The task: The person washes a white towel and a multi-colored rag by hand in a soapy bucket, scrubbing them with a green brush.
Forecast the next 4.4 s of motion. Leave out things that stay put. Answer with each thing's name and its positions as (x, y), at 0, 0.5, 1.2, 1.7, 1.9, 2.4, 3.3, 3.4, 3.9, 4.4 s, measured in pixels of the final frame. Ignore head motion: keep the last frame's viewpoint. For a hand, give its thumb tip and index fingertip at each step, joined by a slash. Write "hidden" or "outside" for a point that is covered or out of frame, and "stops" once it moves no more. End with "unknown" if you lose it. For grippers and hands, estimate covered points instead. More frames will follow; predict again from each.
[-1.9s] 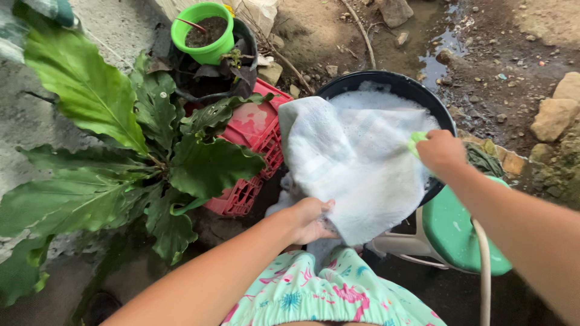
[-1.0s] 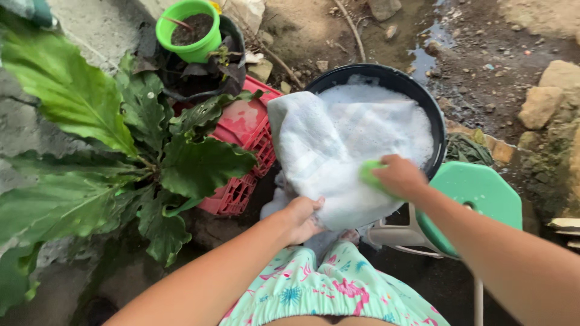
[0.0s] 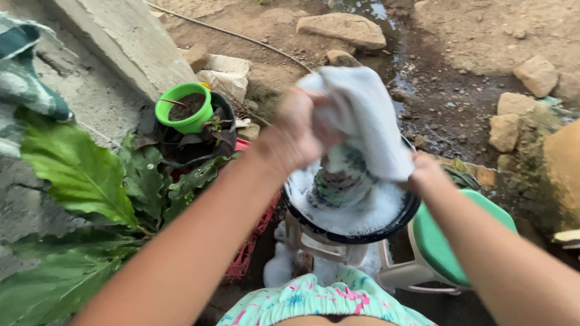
white towel: (358, 122) (385, 76) (336, 192) (333, 188) (335, 187) (355, 110) (350, 178) (346, 183) (336, 179) (347, 178)
green scrub brush: (438, 157) (531, 62) (415, 237) (418, 230) (419, 203) (468, 109) (456, 218) (449, 230) (466, 259) (296, 222)
left hand: (330, 80)/(355, 80) (277, 38)/(314, 24) (270, 173)/(272, 177) (274, 207)/(266, 211) (272, 195)/(272, 192) (258, 76)/(274, 69) (245, 189)/(261, 178) (245, 205)/(261, 193) (247, 218)/(255, 215) (259, 220)/(260, 211)
right hand: (405, 125)/(381, 125) (501, 65)/(490, 57) (405, 221)/(405, 214) (411, 189)/(406, 201) (406, 178)/(401, 180) (481, 80)/(467, 76) (458, 195)/(449, 184) (453, 210)/(444, 201) (451, 236)/(450, 237) (290, 213)/(292, 203)

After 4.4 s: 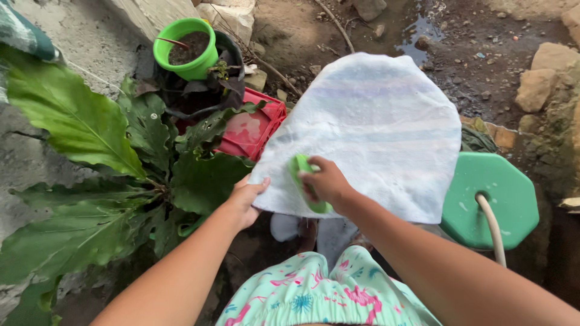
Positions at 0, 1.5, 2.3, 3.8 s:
white towel: (367, 138) (369, 136) (353, 136) (364, 144)
green scrub brush: (308, 183) (341, 190) (388, 177) (358, 140)
left hand: (268, 179)/(269, 170) (267, 179)/(274, 174) (270, 160)/(269, 171) (278, 167)/(270, 162)
right hand: (302, 174)/(304, 163) (344, 193)/(348, 185) (380, 167)/(390, 169) (357, 142)/(365, 140)

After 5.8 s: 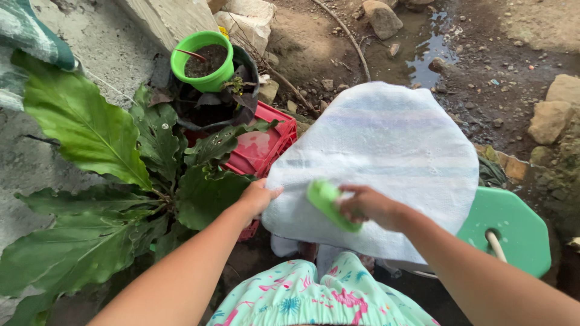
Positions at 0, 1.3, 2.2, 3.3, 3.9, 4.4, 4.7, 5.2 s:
white towel: (376, 168) (371, 171) (374, 169) (381, 180) (386, 178) (363, 170) (377, 175) (368, 178)
green scrub brush: (332, 205) (305, 201) (349, 190) (329, 175) (354, 130) (427, 143) (325, 135) (360, 105)
left hand: (281, 189)/(279, 186) (271, 191)/(272, 193) (294, 177)/(303, 187) (300, 151)/(314, 169) (299, 126)/(318, 144) (286, 123)/(280, 115) (294, 121)/(296, 118) (292, 121)/(298, 121)
right hand: (346, 201)/(337, 195) (311, 207)/(313, 201) (351, 187)/(349, 187) (335, 174)/(338, 171) (357, 132)/(358, 136) (412, 147)/(419, 145) (336, 134)/(336, 134) (360, 110)/(367, 105)

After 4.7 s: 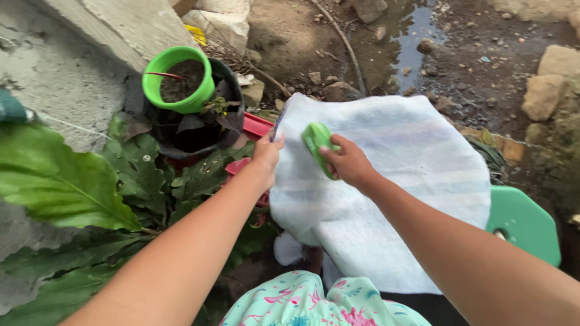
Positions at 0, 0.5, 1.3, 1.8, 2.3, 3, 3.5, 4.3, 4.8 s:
white towel: (379, 186) (370, 191) (371, 190) (367, 186) (381, 188) (379, 182) (373, 181) (368, 180) (364, 179)
green scrub brush: (320, 149) (355, 110) (355, 157) (372, 186) (406, 192) (377, 203) (400, 206) (401, 210) (392, 221)
left hand: (284, 135)/(286, 129) (282, 136)/(289, 133) (273, 135)/(278, 129) (268, 139)/(275, 134) (295, 206)/(291, 208) (285, 193)/(277, 188) (281, 192)/(276, 190) stops
right hand: (332, 147)/(331, 146) (355, 117)/(363, 109) (362, 152)/(364, 146) (377, 185)/(377, 177) (401, 179)/(411, 186) (378, 195)/(388, 181) (398, 202)/(408, 189) (403, 218)/(402, 199) (396, 230)/(393, 210)

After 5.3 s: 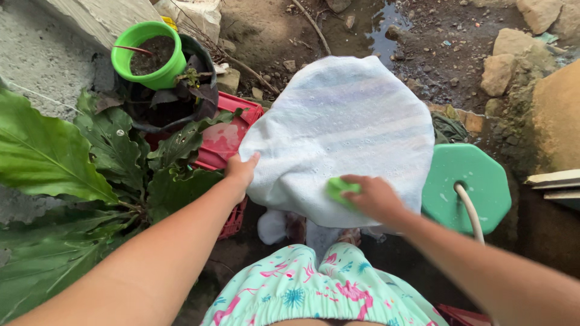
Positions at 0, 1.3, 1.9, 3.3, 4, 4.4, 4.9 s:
white towel: (340, 143) (344, 137) (374, 43) (329, 136) (336, 139) (334, 150) (336, 147)
green scrub brush: (343, 192) hidden outside (418, 210) (420, 219) (421, 225) (461, 130)
left hand: (258, 155)/(253, 155) (256, 109)/(277, 110) (222, 10)/outside (266, 183)/(290, 200) (254, 181)/(263, 177) (261, 214)/(271, 211) (279, 147)/(261, 139)
right hand: (350, 193)/(347, 176) (436, 176)/(427, 173) (550, 63)/(535, 43) (415, 184)/(407, 190) (433, 175)/(420, 164) (426, 204)/(423, 199) (443, 127)/(451, 124)

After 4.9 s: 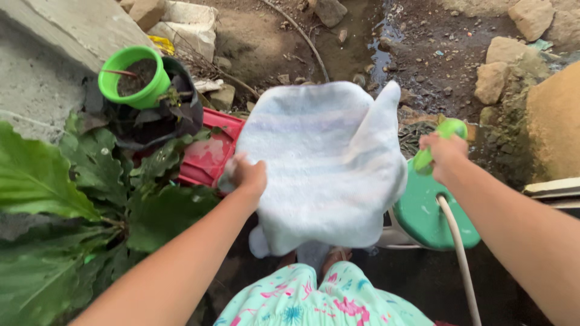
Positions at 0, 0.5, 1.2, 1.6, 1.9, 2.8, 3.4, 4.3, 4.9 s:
white towel: (319, 163) (331, 175) (335, 171) (330, 167) (326, 160) (316, 157) (324, 157) (330, 155) (331, 155)
green scrub brush: (440, 145) (421, 118) (426, 124) (409, 124) (362, 137) (300, 207) (309, 194) (303, 158) (302, 174)
left hand: (262, 164)/(246, 156) (334, 116)/(343, 101) (358, 99)/(349, 95) (316, 100)/(310, 89) (275, 162)/(250, 138) (262, 183)/(255, 190) (269, 188)/(262, 193) (275, 188)/(267, 190) (275, 191)/(268, 191)
right hand: (422, 142)/(430, 139) (383, 121)/(405, 123) (395, 133)/(418, 135) (403, 126)/(416, 126) (354, 143)/(362, 135) (303, 194)/(305, 184) (303, 184)/(305, 176) (313, 156)/(313, 145) (314, 171)/(315, 161)

